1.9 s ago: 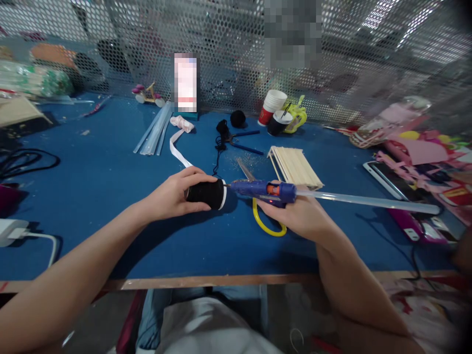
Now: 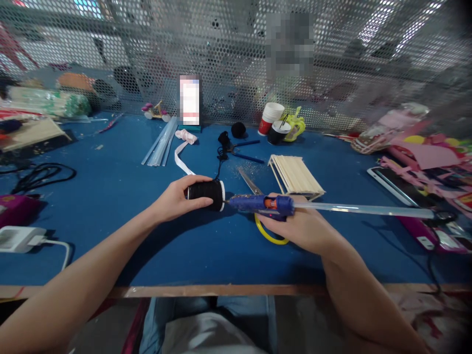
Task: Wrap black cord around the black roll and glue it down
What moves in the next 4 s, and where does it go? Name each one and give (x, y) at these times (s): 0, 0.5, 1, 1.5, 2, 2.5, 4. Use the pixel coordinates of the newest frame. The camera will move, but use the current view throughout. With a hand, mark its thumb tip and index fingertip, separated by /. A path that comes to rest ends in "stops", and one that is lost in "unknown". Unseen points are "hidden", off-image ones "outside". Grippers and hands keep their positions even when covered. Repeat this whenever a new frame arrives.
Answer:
black cord-wrapped roll with white rim: (206, 194) (208, 196) (209, 197) (210, 198) (218, 210) (216, 210) (220, 212)
blue hot glue gun: (264, 205) (279, 180) (286, 171) (290, 165) (296, 172) stops
left hand: (212, 201)/(211, 182) (212, 205)/(214, 183) (213, 207)/(214, 183) (214, 209)/(217, 184) (217, 229)/(229, 201) (218, 220)/(221, 194) (220, 232)/(225, 197)
right hand: (261, 213)/(265, 217) (270, 193)/(274, 192) unknown

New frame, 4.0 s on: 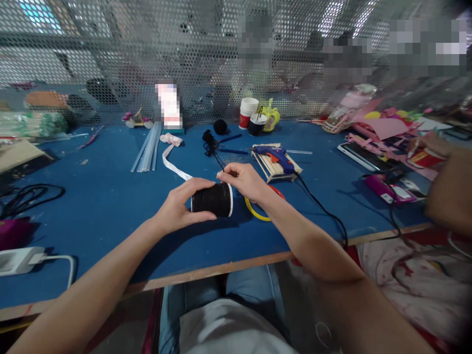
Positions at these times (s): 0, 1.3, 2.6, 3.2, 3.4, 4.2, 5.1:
black cord-wrapped roll with white rim: (212, 200) (201, 184) (209, 197) (213, 204) (210, 198) (207, 193) (207, 187)
blue hot glue gun: (275, 156) (275, 156) (275, 156) (275, 156) (275, 156) hidden (259, 171)
loose bundle of black cord: (209, 142) (206, 141) (205, 142) (204, 143) (200, 144) stops
left hand: (215, 217)/(215, 185) (205, 189)/(200, 174) (214, 211)/(212, 183) (217, 219)/(220, 190) (215, 212)/(214, 184) (213, 207)/(210, 181) (213, 200)/(208, 176)
right hand: (217, 175)/(224, 182) (215, 180)/(219, 190) (222, 169)/(211, 174) (227, 159)/(225, 170) (271, 135)/(272, 143) unknown

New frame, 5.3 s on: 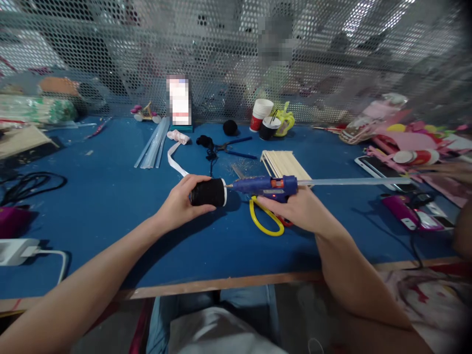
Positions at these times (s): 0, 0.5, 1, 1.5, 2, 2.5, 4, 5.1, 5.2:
right hand: (262, 199)/(258, 199) (260, 199)/(257, 201) (259, 202)/(261, 206) (259, 202)/(264, 207) (262, 200)/(259, 200) (262, 199)/(261, 201) (264, 202)/(260, 204) (261, 200)/(262, 200) (260, 200)/(260, 200)

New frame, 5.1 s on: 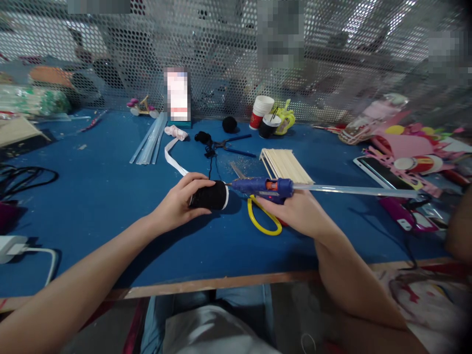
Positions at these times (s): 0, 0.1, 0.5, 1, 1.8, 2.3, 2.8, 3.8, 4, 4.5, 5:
black cord-wrapped roll with white rim: (210, 196) (210, 196) (209, 193) (207, 190) (208, 194) (213, 204) (212, 203) (213, 205) (213, 202) stops
blue hot glue gun: (265, 187) (264, 187) (276, 162) (286, 157) (294, 166) stops
loose bundle of black cord: (205, 140) (205, 140) (205, 140) (205, 140) (205, 140) (201, 148) (209, 148) stops
left hand: (210, 209)/(214, 184) (210, 209)/(215, 184) (212, 208)/(214, 181) (211, 205)/(211, 177) (211, 208)/(214, 182) (216, 222)/(220, 187) (216, 220)/(216, 189) (215, 224)/(220, 191) (215, 223)/(218, 189) stops
right hand: (259, 199)/(260, 199) (259, 199)/(259, 199) (271, 177)/(273, 171) (286, 162)/(295, 164) (253, 166)/(240, 176) (216, 172)/(216, 175) (238, 158)/(243, 167) (225, 171)/(230, 179) (223, 173)/(229, 181) (219, 176)/(227, 183) (217, 178)/(226, 185)

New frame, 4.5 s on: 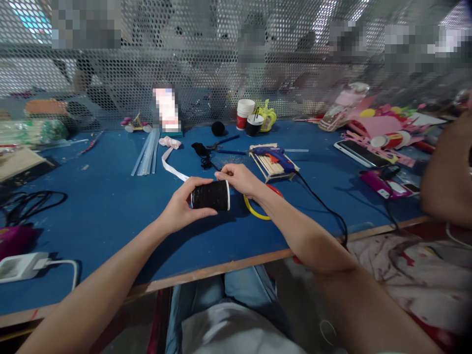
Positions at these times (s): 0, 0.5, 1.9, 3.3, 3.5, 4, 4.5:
black cord-wrapped roll with white rim: (211, 195) (211, 195) (214, 185) (224, 208) (222, 208) (221, 206) (211, 192)
loose bundle of black cord: (201, 152) (201, 153) (202, 152) (201, 155) (198, 153) (200, 143) (206, 143)
left hand: (215, 211)/(212, 183) (216, 211)/(212, 182) (219, 198)/(213, 174) (227, 220)/(228, 193) (226, 221)/(226, 195) (224, 219)/(224, 193) (218, 204)/(212, 181)
right hand: (214, 174)/(222, 180) (212, 176)/(222, 181) (228, 161)/(230, 177) (206, 171)/(209, 172) (200, 156)/(196, 150) (193, 137)/(196, 139) (278, 159)/(282, 161)

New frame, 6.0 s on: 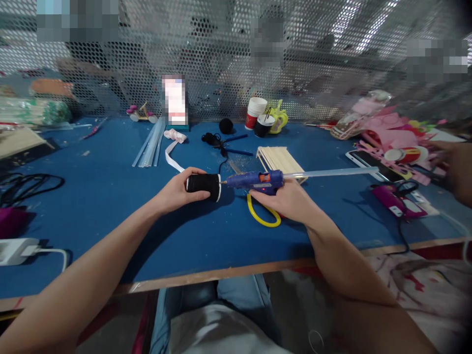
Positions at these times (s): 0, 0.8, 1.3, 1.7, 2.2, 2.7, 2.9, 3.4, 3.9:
right hand: (252, 192)/(260, 197) (257, 194)/(255, 195) (258, 193)/(255, 195) (255, 190)/(255, 191) (256, 189)/(255, 189) (257, 189)/(256, 191) (257, 191)/(255, 192) (257, 196)/(254, 194) (257, 196)/(255, 196)

